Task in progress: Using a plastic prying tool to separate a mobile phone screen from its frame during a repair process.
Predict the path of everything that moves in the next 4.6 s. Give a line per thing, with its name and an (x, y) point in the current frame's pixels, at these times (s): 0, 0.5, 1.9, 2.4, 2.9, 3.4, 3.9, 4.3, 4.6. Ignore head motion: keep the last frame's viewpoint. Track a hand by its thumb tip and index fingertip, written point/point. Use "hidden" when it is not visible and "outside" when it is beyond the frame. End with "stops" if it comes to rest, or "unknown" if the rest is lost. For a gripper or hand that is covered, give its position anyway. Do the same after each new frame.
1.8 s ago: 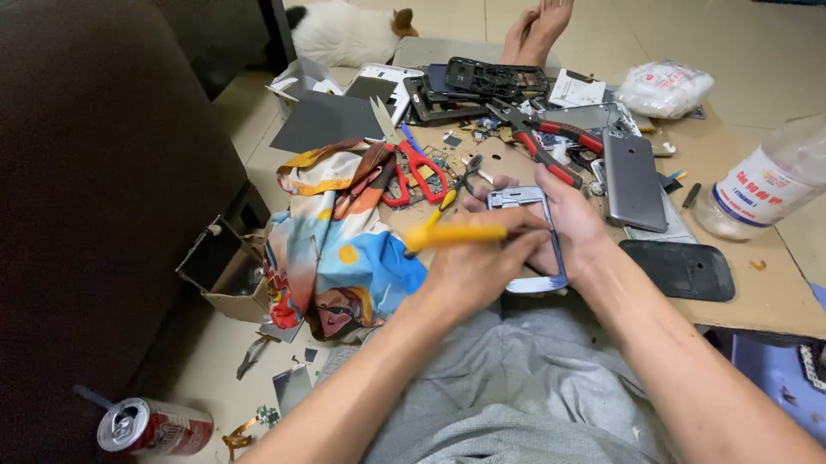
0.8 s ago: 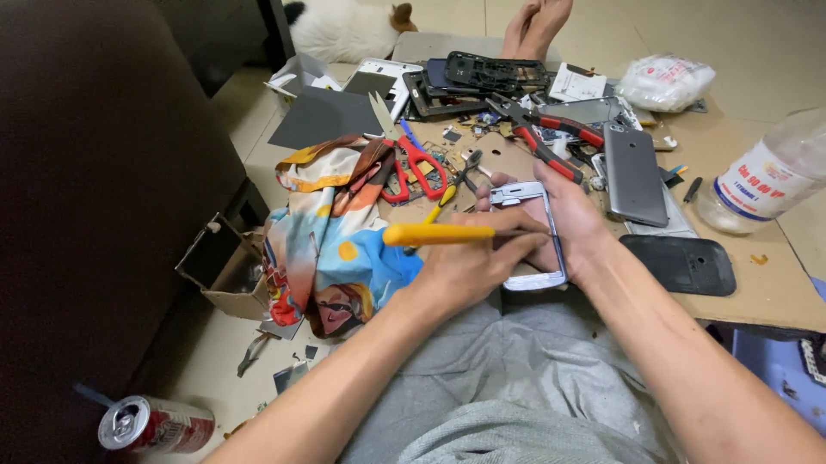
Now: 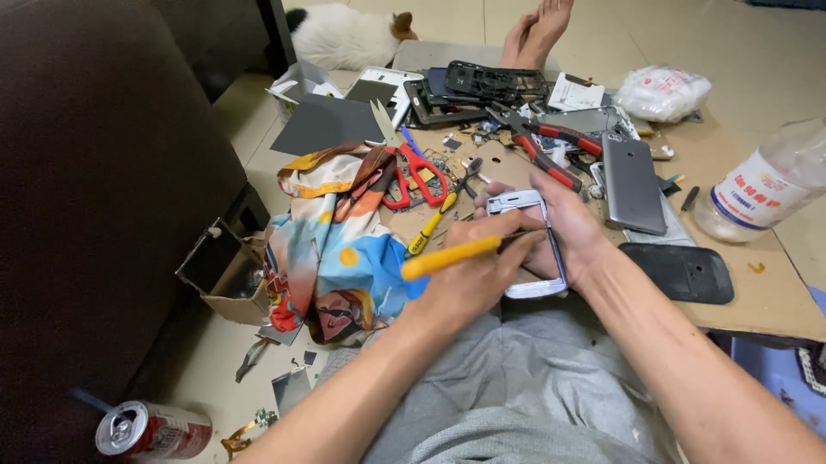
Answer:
yellow-handled knife: (483, 246) (490, 272) (423, 164) (434, 231) (442, 207) (447, 219) (472, 262) (450, 227) (443, 206)
white and blue phone screen frame: (529, 244) (529, 240) (542, 193) (542, 216) (541, 219) stops
left hand: (531, 237)/(543, 231) (544, 260)/(553, 250) (514, 143)/(517, 156) (490, 217)/(493, 211) (488, 213)/(489, 210) (494, 228)/(497, 226) (499, 237)/(504, 233) (496, 230)/(496, 230) (478, 212)/(480, 213)
right hand: (539, 171)/(498, 185) (539, 167)/(500, 180) (565, 182)/(566, 196) (567, 190)/(551, 207) (567, 191)/(553, 216) (569, 193)/(555, 218) (561, 193)/(549, 222) (558, 198)/(546, 228) (559, 198)/(544, 232)

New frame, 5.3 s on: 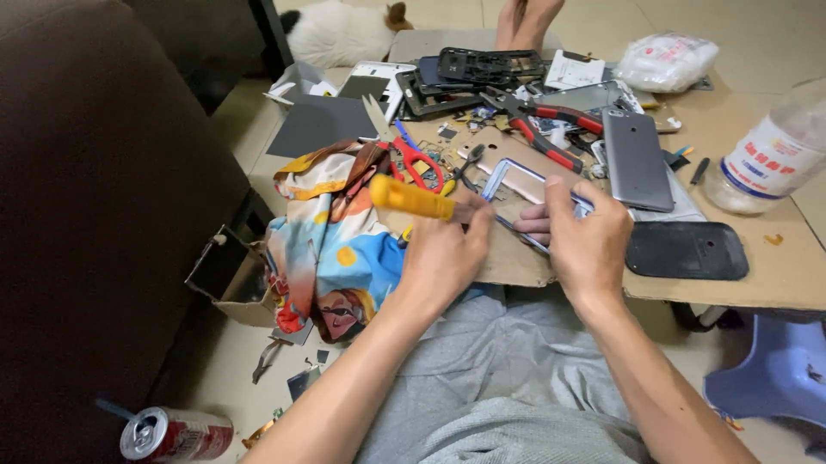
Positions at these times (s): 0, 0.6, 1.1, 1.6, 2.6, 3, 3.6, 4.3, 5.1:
yellow-handled knife: (439, 208) (452, 226) (457, 229) (453, 229) (439, 205) (448, 215) (452, 222) (471, 248) (476, 265)
left hand: (484, 212)/(489, 209) (492, 218)/(497, 215) (494, 216)/(499, 216) (492, 218)/(495, 217) (489, 207)/(495, 203) (494, 216)/(499, 211) (492, 218)/(500, 212) (523, 235)/(526, 231) (521, 250)/(532, 245)
right hand: (556, 179)/(544, 214) (558, 180)/(542, 219) (559, 180)/(538, 216) (555, 181)/(537, 216) (561, 177)/(556, 225) (556, 178)/(554, 228) (561, 179)/(558, 227) stops

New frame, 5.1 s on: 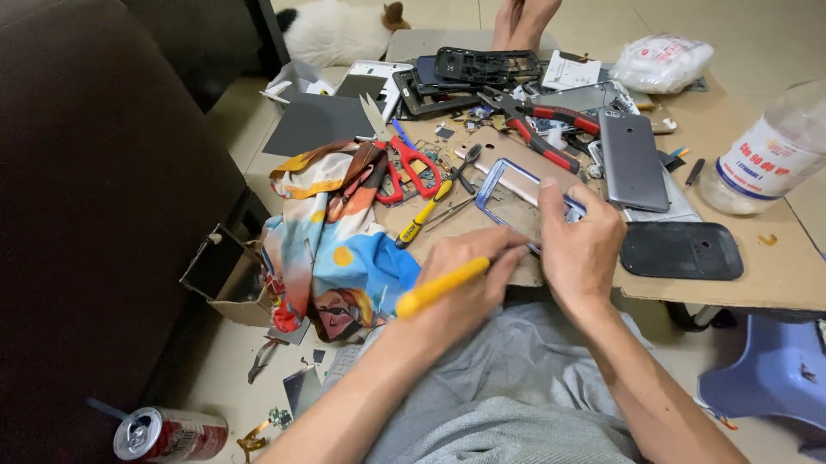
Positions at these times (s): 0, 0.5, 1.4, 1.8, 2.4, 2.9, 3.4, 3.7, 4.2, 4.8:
yellow-handled knife: (472, 268) (470, 264) (453, 242) (446, 231) (448, 221) (443, 210) (450, 222) (450, 224) (457, 234) (460, 240)
left hand: (517, 253)/(528, 247) (506, 248)/(514, 244) (508, 238)/(513, 233) (501, 230)/(504, 225) (491, 222)/(498, 217) (488, 219)/(494, 215) (495, 224)/(500, 218) (493, 223)/(497, 218) (502, 225)/(511, 221) (500, 227)/(510, 224)
right hand: (559, 177)/(556, 227) (556, 179)/(556, 231) (556, 179)/(543, 211) (556, 180)/(544, 214) (559, 179)/(546, 215) stops

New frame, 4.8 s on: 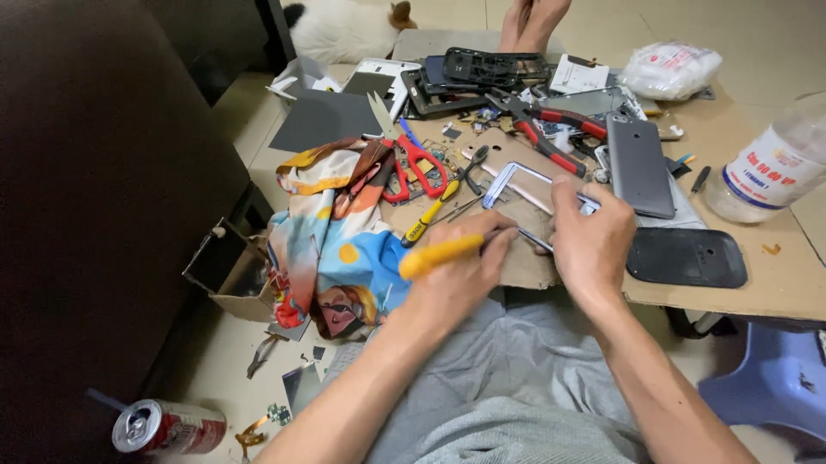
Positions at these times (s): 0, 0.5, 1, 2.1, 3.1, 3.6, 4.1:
yellow-handled knife: (467, 242) (473, 249) (476, 250) (485, 274) (498, 294) (477, 289) (399, 208)
white and blue phone screen frame: (538, 209) (536, 210) (538, 208) (536, 207) (536, 208) (534, 207) (529, 153)
left hand: (508, 230)/(518, 228) (514, 237)/(519, 233) (521, 238)/(530, 237) (524, 248)/(531, 245) (519, 254)/(533, 250) (512, 261)/(526, 249) (475, 179)/(483, 176)
right hand: (564, 182)/(559, 217) (564, 184)/(554, 216) (564, 180)/(558, 214) (562, 182)/(553, 216) (563, 183)/(555, 216) (561, 181)/(551, 215) (558, 179)/(535, 175)

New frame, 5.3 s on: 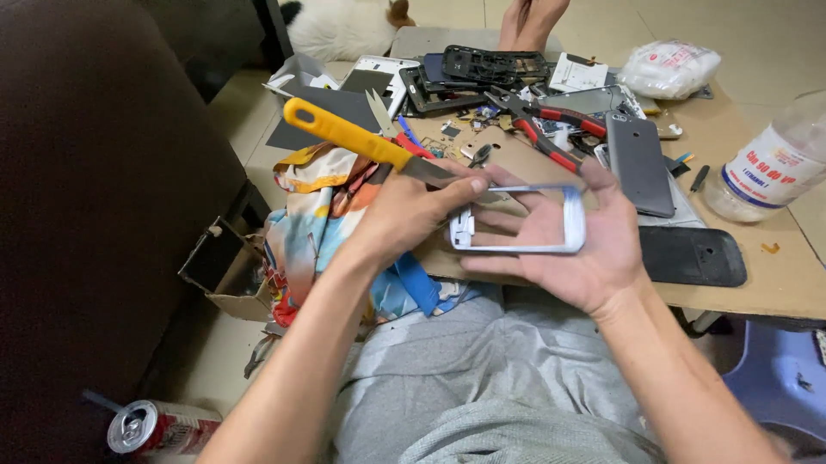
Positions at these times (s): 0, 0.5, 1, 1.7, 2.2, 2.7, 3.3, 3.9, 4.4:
yellow-handled knife: (398, 157) (427, 212) (445, 230) (479, 264) (470, 251) (472, 254) (476, 252) (476, 250) (474, 244)
left hand: (477, 187)/(479, 187) (493, 194)/(491, 183) (498, 201)/(496, 191) (523, 217)/(526, 209) (506, 208)/(510, 198) (509, 211)/(510, 201) (505, 207)/(508, 199) (509, 215)/(510, 212) (516, 208)/(516, 204)
right hand: (583, 160)/(484, 167) (574, 181)/(503, 171) (572, 182)/(504, 177) (569, 188)/(499, 175) (576, 185)/(502, 171) (573, 187)/(501, 172) stops

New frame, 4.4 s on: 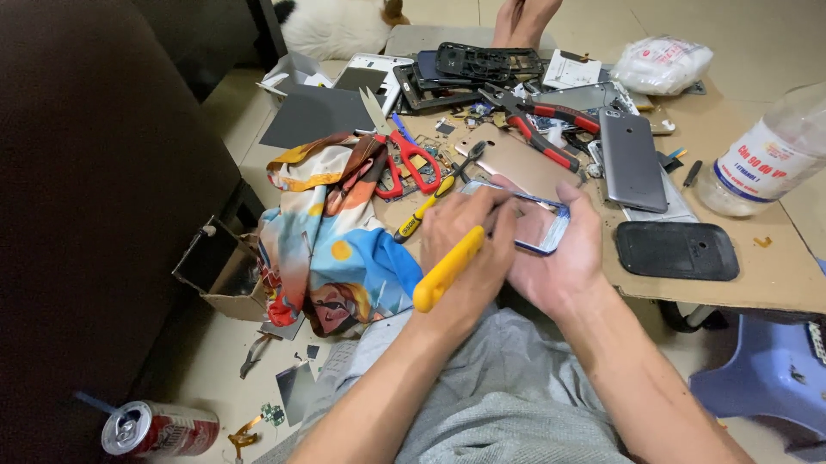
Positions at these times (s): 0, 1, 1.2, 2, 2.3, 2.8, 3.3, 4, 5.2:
yellow-handled knife: (470, 242) (408, 181) (410, 181) (432, 200) (429, 204) (400, 174) (434, 160) (421, 163) (393, 170)
white and blue phone screen frame: (516, 217) (520, 220) (521, 221) (520, 219) (520, 217) (529, 214) (527, 217) (530, 210) (543, 211)
left hand: (512, 206)/(511, 202) (484, 186)/(484, 184) (479, 182)/(480, 178) (502, 181)/(499, 185) (496, 176)/(493, 185) (478, 162)/(481, 159) (491, 177)/(492, 178) (487, 171)/(481, 166) (481, 163)/(489, 179)
right hand: (564, 184)/(497, 173) (571, 183)/(506, 176) (571, 180)/(507, 175) (565, 183)/(503, 172) (567, 180)/(502, 171) (577, 178)/(510, 168) (580, 189)/(515, 184) (587, 176)/(525, 164) (556, 158)/(525, 148)

